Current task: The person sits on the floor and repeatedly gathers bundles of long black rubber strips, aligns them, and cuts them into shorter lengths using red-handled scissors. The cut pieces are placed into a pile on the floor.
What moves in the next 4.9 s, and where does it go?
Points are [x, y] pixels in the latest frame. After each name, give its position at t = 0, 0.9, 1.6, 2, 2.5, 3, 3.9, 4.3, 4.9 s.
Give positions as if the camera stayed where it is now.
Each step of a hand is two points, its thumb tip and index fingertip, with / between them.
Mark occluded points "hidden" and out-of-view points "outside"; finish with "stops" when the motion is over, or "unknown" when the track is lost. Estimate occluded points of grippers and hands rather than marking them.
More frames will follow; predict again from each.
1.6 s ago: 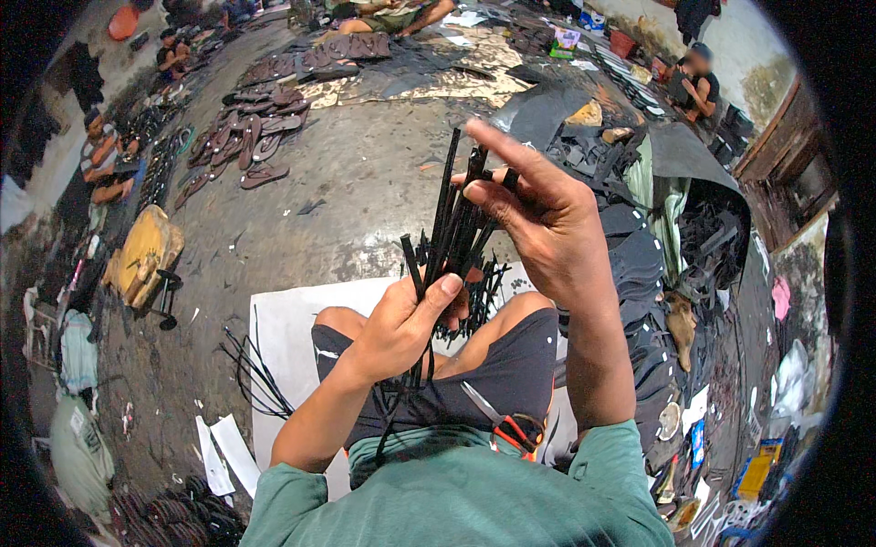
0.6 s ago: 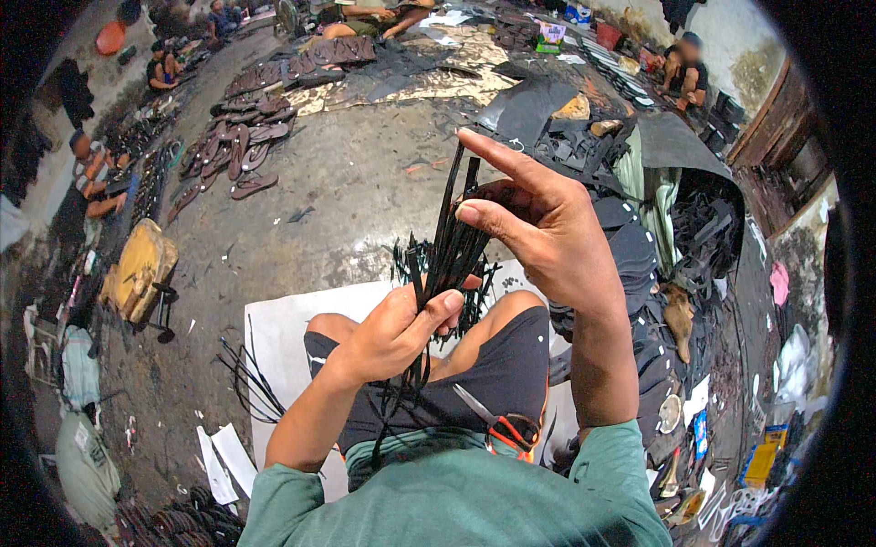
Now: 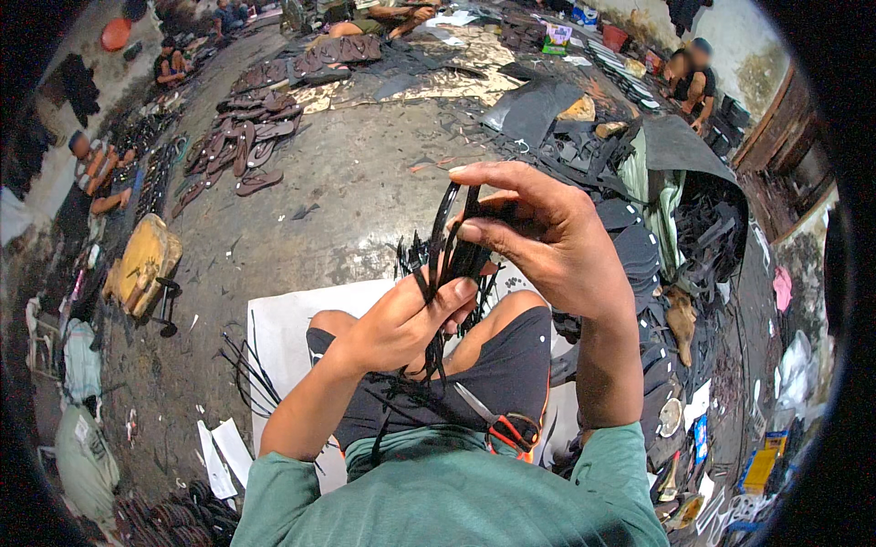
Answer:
bundle of black rubber strips: [445, 280] [453, 259] [468, 263] [472, 264] [471, 261] [466, 237] [431, 332] [376, 280] [333, 195]
left hand: [469, 282]/[490, 275] [451, 224]/[475, 238] [472, 231]/[487, 256] [475, 232]/[495, 239] [478, 232]/[497, 247] [482, 140]/[493, 165] [429, 251]/[425, 252] [227, 167]/[251, 173] [210, 8]/[243, 8]
right hand: [474, 229]/[461, 172] [478, 222]/[482, 193] [501, 196]/[499, 156] [503, 203]/[503, 161] [516, 175]/[521, 115] [460, 200]/[471, 131] [483, 345]/[504, 337] [523, 309]/[525, 320] [371, 272]/[370, 239]

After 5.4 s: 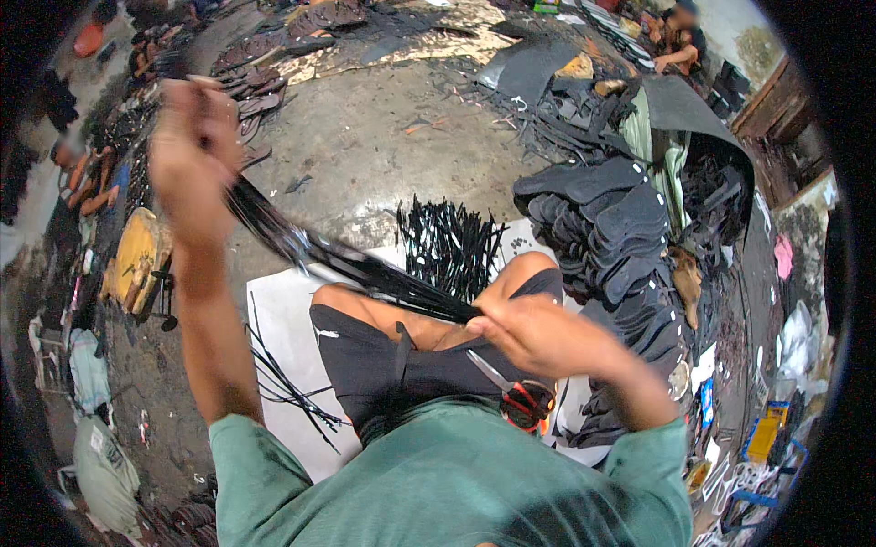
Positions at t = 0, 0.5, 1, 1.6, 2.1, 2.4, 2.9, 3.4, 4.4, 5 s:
bundle of black rubber strips: [342, 263] [427, 310] [415, 302] [388, 306] [377, 306] [351, 314] [450, 340] [407, 265] [437, 310] [446, 331]
red-handled scissors: [509, 390] [509, 390] [509, 390] [509, 390] [509, 390] [509, 390] [509, 390] [520, 393] [483, 348] [508, 355]
left hand: [193, 99]/[228, 101] [450, 315]/[456, 332] [417, 277]/[436, 287] [354, 246]/[382, 256] [325, 275]/[374, 289] [287, 288]/[338, 301] [475, 366]/[460, 281] [419, 274]/[425, 253] [443, 320]/[456, 296] [453, 351]/[483, 321]
right hand: [477, 329]/[490, 323] [504, 269]/[519, 193] [447, 358]/[453, 344] [447, 366]/[446, 338] [410, 369]/[412, 339] [411, 369]/[415, 345] [470, 341]/[467, 309] [516, 414]/[532, 403] [469, 384]/[477, 393] [501, 369]/[484, 386]

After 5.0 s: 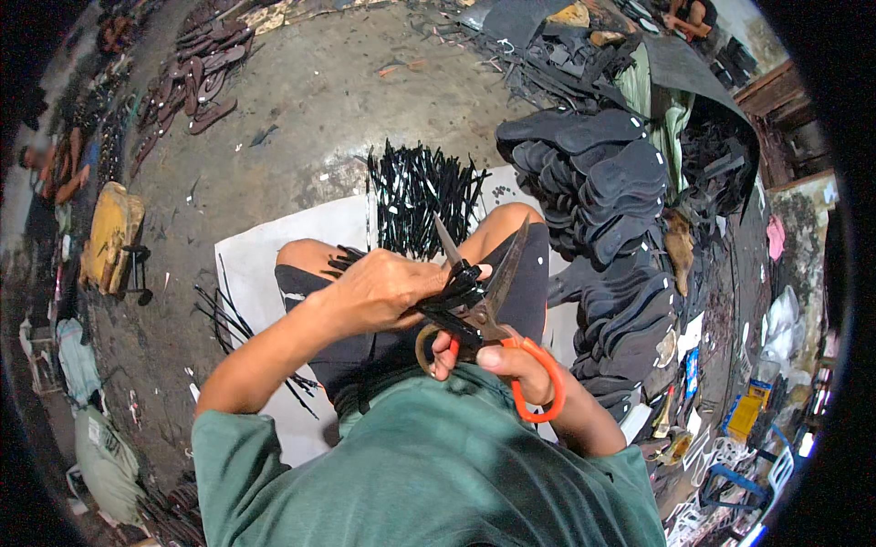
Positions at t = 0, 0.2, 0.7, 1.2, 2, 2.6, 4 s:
bundle of black rubber strips: [418, 290] [411, 276] [429, 258] [428, 275] [407, 272] [398, 190] hidden
red-handled scissors: [487, 325] [483, 317] [496, 303] [494, 329] [503, 318] [496, 349] [475, 351]
thin bundle of black rubber strips: [244, 335] [244, 335] [244, 335] [244, 335] [244, 335] [244, 335] [227, 324]
left hand: [426, 312]/[459, 280] [423, 299]/[452, 263] [432, 275]/[473, 228] [420, 295]/[465, 250] [433, 300]/[487, 278] [427, 164]/[397, 164] [228, 299]/[229, 289]
right hand: [479, 343]/[460, 358] [498, 323]/[463, 357] [556, 319]/[444, 330] [466, 354]/[476, 375] [487, 326]/[488, 359] [521, 369]/[527, 350] [277, 306]/[280, 295]

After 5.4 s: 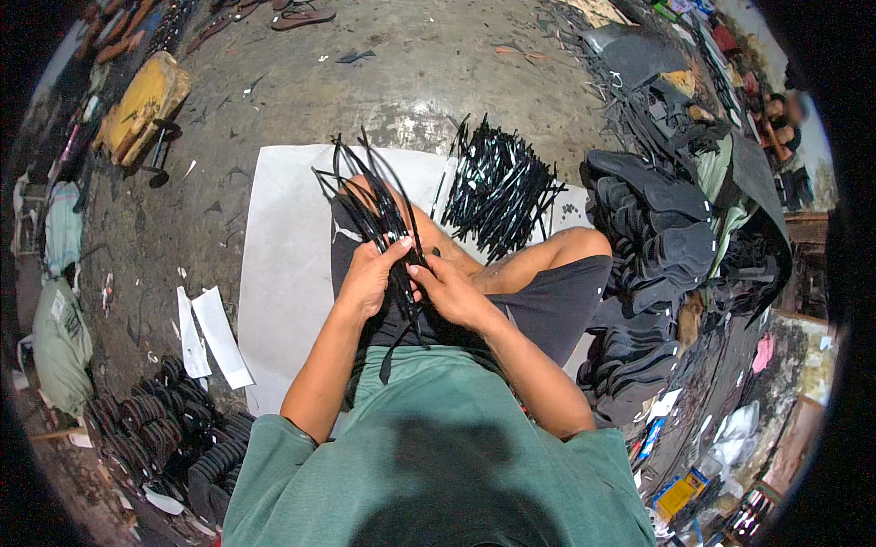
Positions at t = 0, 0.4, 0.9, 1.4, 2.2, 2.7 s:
thin bundle of black rubber strips: [390, 239] [397, 249] [414, 239] [413, 238] [411, 238] [414, 230]
left hand: [407, 239]/[414, 242] [381, 220]/[388, 216] [392, 234]/[401, 235] [402, 236]/[413, 240] [405, 223]/[437, 235] [422, 224]/[444, 238]
right hand: [413, 265]/[411, 275] [425, 290]/[415, 305] [416, 263]/[411, 272] [428, 259]/[416, 265] [425, 259]/[418, 266] [420, 274]/[415, 288]

